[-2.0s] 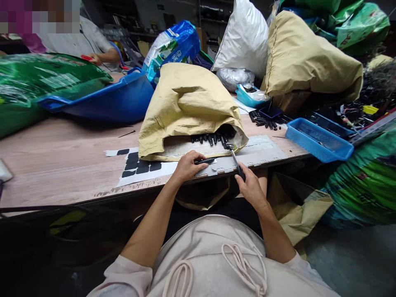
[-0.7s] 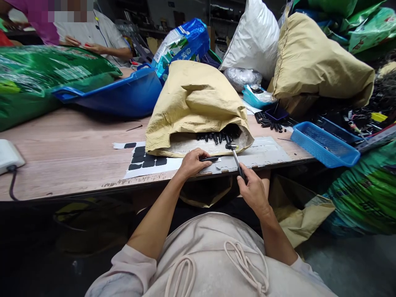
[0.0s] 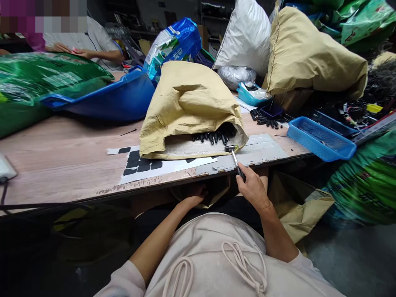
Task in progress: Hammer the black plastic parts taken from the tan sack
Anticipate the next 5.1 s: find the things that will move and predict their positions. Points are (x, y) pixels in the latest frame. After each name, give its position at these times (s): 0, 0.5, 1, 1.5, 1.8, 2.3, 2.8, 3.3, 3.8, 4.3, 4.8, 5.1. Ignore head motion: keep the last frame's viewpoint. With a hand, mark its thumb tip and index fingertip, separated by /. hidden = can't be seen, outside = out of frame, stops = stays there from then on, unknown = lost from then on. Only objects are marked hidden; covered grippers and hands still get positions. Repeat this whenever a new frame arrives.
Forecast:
small hammer with black grip: (237, 164) (237, 164) (238, 165) (237, 164) (237, 163) (220, 170) (221, 170) (243, 159) stops
black plastic part: hidden hidden hidden (197, 154) (204, 159) (203, 160) (204, 160) (205, 160) (217, 196) hidden hidden hidden
left hand: (207, 193)/(209, 190) (213, 184)/(215, 187) (194, 137)/(192, 139) (198, 157)/(198, 153) (206, 164)/(207, 159) (206, 163)/(207, 160) (206, 163)/(207, 160) (206, 163)/(206, 160) (216, 198)/(219, 195) (213, 202)/(218, 200) (197, 136)/(194, 140) (195, 139)/(193, 140)
right hand: (238, 175)/(236, 163) (238, 175)/(235, 162) (238, 176)/(235, 162) (236, 175)/(235, 163) (237, 174)/(235, 162) (224, 181)/(218, 166) (225, 182)/(219, 167) (247, 170)/(241, 158) stops

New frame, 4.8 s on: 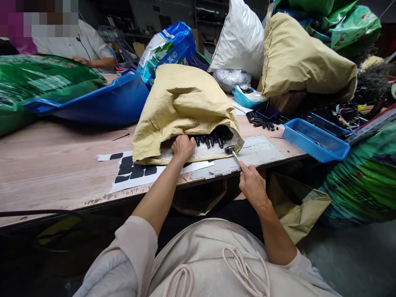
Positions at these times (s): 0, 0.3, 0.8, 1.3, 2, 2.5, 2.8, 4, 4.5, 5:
small hammer with black grip: (239, 163) (239, 164) (239, 164) (239, 163) (214, 177) (224, 170) (237, 163) stops
left hand: (193, 140)/(191, 144) (191, 143)/(189, 144) (200, 169)/(200, 166) (204, 167)/(203, 163) stops
right hand: (243, 174)/(238, 162) (243, 174)/(238, 161) (242, 174)/(238, 161) (241, 172)/(235, 158) (221, 187)/(212, 173) (229, 181)/(222, 167) (241, 173)/(235, 161) stops

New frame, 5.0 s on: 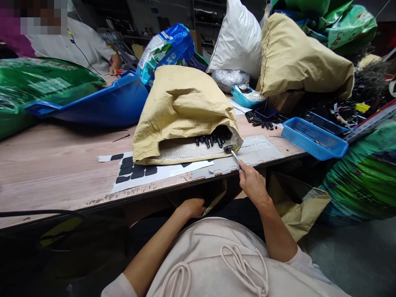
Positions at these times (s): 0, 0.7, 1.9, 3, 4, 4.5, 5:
small hammer with black grip: (238, 162) (238, 162) (223, 169) (236, 165) stops
black plastic part: hidden hidden (204, 162) (204, 163) (213, 189) (214, 198) hidden
left hand: (209, 211)/(207, 206) (197, 140)/(195, 143) (205, 166)/(204, 164) (205, 166)/(204, 164) (213, 189)/(213, 186) (214, 199)/(216, 198) unknown
right hand: (241, 171)/(238, 160) (241, 172)/(237, 161) (228, 182)/(223, 167) (241, 173)/(235, 162) stops

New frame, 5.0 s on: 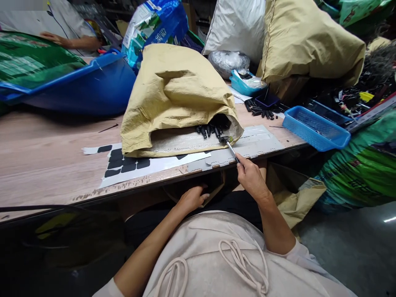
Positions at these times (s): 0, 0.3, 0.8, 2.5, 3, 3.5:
black plastic part: hidden hidden (202, 140) (199, 153) stops

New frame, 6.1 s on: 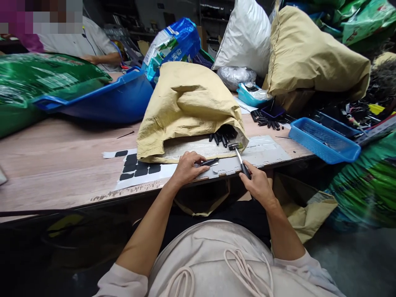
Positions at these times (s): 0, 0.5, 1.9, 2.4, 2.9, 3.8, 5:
small hammer with black grip: (242, 164) (226, 170) (243, 161) (242, 165) (241, 165) (241, 164) (243, 168)
black plastic part: hidden hidden hidden hidden hidden (205, 146) (206, 162)
left hand: (208, 166)/(206, 163) (206, 165)/(206, 162) (206, 164)/(204, 163) (204, 195)/(206, 195) (210, 204)/(212, 202) (202, 151)/(202, 150) (207, 166)/(207, 164)
right hand: (241, 173)/(239, 161) (225, 184)/(221, 167) (243, 170)/(240, 157) (242, 172)/(239, 160) (242, 173)/(239, 160) (241, 173)/(238, 160) (239, 175)/(237, 156)

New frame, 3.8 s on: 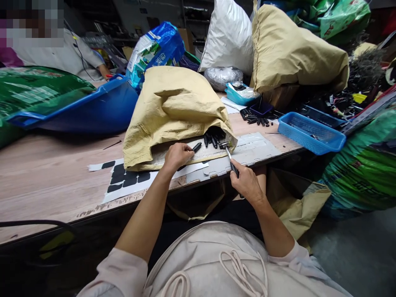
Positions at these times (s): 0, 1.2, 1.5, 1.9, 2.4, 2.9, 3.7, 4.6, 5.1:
small hammer with black grip: (232, 163) (234, 167) (214, 173) (209, 174) (221, 164) (235, 154) stops
black plastic part: (196, 148) (198, 165) (195, 164) (194, 165) (198, 164) (198, 164) hidden hidden hidden
black plastic part: hidden hidden hidden hidden hidden hidden hidden (204, 139) (195, 162)
left hand: (193, 154)/(193, 153) (199, 168)/(198, 166) stops
right hand: (233, 172)/(230, 159) (230, 174)/(227, 155) (214, 180)/(209, 164) (211, 179)/(202, 164) (224, 169)/(215, 154) (238, 156)/(231, 147) stops

